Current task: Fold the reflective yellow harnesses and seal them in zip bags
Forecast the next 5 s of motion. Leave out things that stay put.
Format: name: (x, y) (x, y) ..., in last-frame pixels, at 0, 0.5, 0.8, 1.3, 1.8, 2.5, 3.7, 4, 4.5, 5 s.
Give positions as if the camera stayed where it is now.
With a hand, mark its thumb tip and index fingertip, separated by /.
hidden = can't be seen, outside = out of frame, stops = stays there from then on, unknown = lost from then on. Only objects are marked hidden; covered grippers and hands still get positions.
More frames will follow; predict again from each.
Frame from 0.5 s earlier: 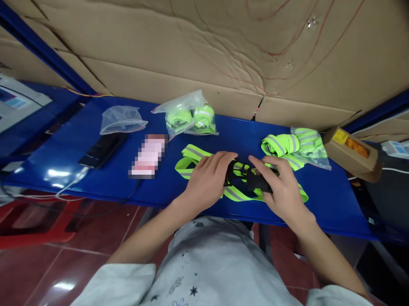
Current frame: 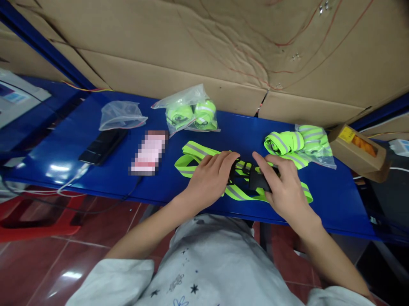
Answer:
reflective yellow harness: (242, 177) (242, 177) (251, 171) (275, 131) (276, 110) (262, 131) (254, 123) (278, 94) (258, 120) (258, 119)
left hand: (223, 171)/(238, 156) (228, 178)/(243, 162) (244, 190)/(245, 132) unknown
right hand: (271, 180)/(255, 152) (253, 188)/(253, 150) (265, 190)/(260, 154) (336, 125)/(290, 113) (305, 67)/(300, 45) (280, 106)/(298, 64) (254, 115)/(255, 85) (273, 92)/(290, 56) (263, 127)/(261, 64) (259, 115)/(269, 98)

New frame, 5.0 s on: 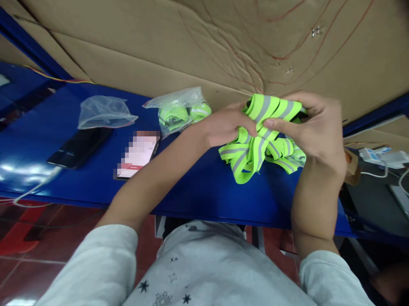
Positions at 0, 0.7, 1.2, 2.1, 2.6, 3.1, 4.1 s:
reflective yellow harness: (261, 128) (274, 119) (271, 113) (285, 97) (249, 90) (273, 91) (330, 79)
left hand: (262, 134)/(272, 124) (282, 123)/(286, 125) (273, 135)/(278, 120) (265, 88)/(280, 94) (254, 86)/(264, 78) (264, 119)/(270, 69) (206, 52)/(204, 62)
right hand: (262, 124)/(271, 109) (289, 113)/(279, 83) (298, 117)/(302, 65) (280, 106)/(292, 73) (263, 118)/(256, 84) (277, 123)/(277, 85) (320, 96)/(331, 77)

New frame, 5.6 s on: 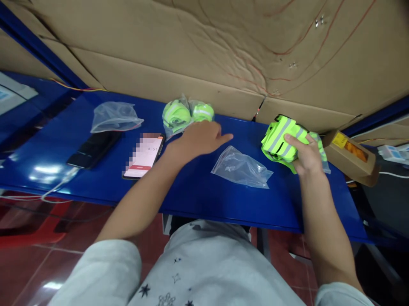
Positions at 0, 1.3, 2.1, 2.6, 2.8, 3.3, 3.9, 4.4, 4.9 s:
reflective yellow harness: (282, 141) (274, 148) (262, 151) (251, 159) (251, 163) (252, 164) (246, 169) (245, 169) (243, 166)
clear zip bag: (242, 168) (241, 153) (230, 151) (209, 152) (210, 152) (218, 164) (209, 155) (206, 156) (216, 172)
left hand: (233, 140)/(220, 141) (239, 172)/(253, 138) (248, 170)/(246, 132) (244, 169)/(247, 143) (242, 177)/(247, 136) (235, 177)/(237, 160) (234, 168)/(245, 159) (233, 169)/(241, 157) (241, 177)/(245, 158)
right hand: (281, 138)/(293, 133) (272, 146)/(279, 136) (260, 149)/(266, 140) (244, 172)/(246, 149) (245, 163)/(247, 151) (249, 162)/(251, 149) (242, 181)/(238, 163) (244, 171)/(238, 161) (245, 161)/(245, 151)

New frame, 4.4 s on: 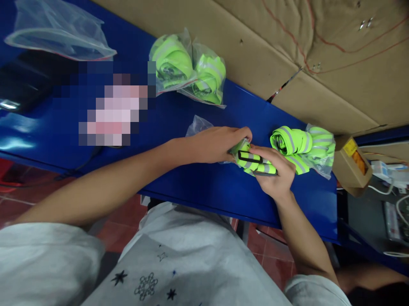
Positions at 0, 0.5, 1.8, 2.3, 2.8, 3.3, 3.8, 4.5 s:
reflective yellow harness: (254, 161) (252, 156) (250, 176) (249, 174) (244, 162) (241, 173) (250, 150) (245, 154)
clear zip bag: (206, 133) (215, 156) (215, 171) (214, 172) (206, 166) (209, 174) (210, 142) (213, 134)
left hand: (236, 156)/(249, 144) (246, 168)/(254, 146) (257, 165)/(244, 162) (257, 167)/(259, 146) (248, 167)/(241, 155) (248, 180)/(254, 164) (249, 155)/(267, 131) (238, 148)/(249, 140)
right hand: (251, 163)/(250, 150) (256, 151)/(260, 139) (253, 160)/(255, 157) (256, 160)/(258, 153) (249, 159)/(255, 141) (245, 156)/(251, 148) (252, 157)/(259, 138) (248, 162)/(246, 148)

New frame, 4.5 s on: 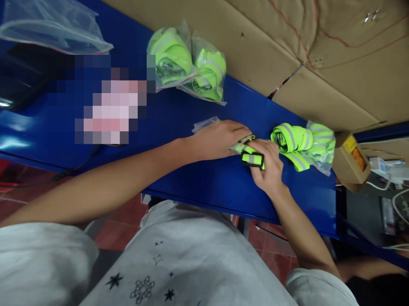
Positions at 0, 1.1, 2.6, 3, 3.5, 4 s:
reflective yellow harness: (246, 151) (253, 143) (219, 123) (240, 160) (234, 164) (236, 165)
clear zip bag: (214, 132) (216, 125) (228, 133) (246, 152) (235, 158) (238, 159)
left hand: (239, 146)/(250, 137) (255, 146)/(262, 132) (251, 160)/(272, 150) (270, 150)/(286, 119) (253, 131)/(251, 141) (252, 117)/(257, 132)
right hand: (250, 159)/(248, 146) (260, 160)/(263, 147) (239, 170)/(241, 154) (277, 152)/(280, 139) (266, 145)/(264, 151) (272, 143)/(269, 146)

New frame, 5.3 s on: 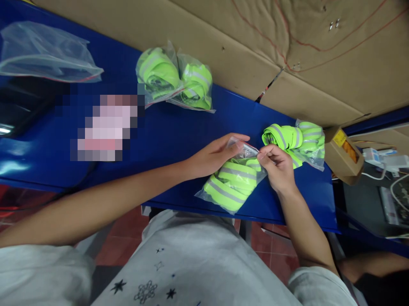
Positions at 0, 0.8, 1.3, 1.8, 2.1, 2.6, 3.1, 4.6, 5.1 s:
reflective yellow harness: (231, 184) (229, 187) (213, 196) (205, 201) (206, 199) (206, 196) (208, 194) (212, 176) (212, 160)
clear zip bag: (233, 178) (229, 182) (216, 195) (209, 199) (209, 196) (209, 193) (210, 192) (215, 170) (215, 153)
left hand: (249, 142)/(251, 143) (246, 151)/(245, 153) (246, 170)/(239, 176) (244, 181)/(236, 185) (242, 176)/(242, 176) (239, 162)/(240, 168) (237, 160)/(236, 163) (238, 132)/(230, 141) (223, 106)/(218, 119)
right hand: (258, 154)/(258, 160) (251, 158)/(250, 157) (241, 175)/(241, 169) (240, 174)/(239, 171) (252, 162)/(247, 164) (236, 173)/(237, 166) (235, 172)/(241, 171) (245, 162)/(245, 162) (254, 157)/(253, 145)

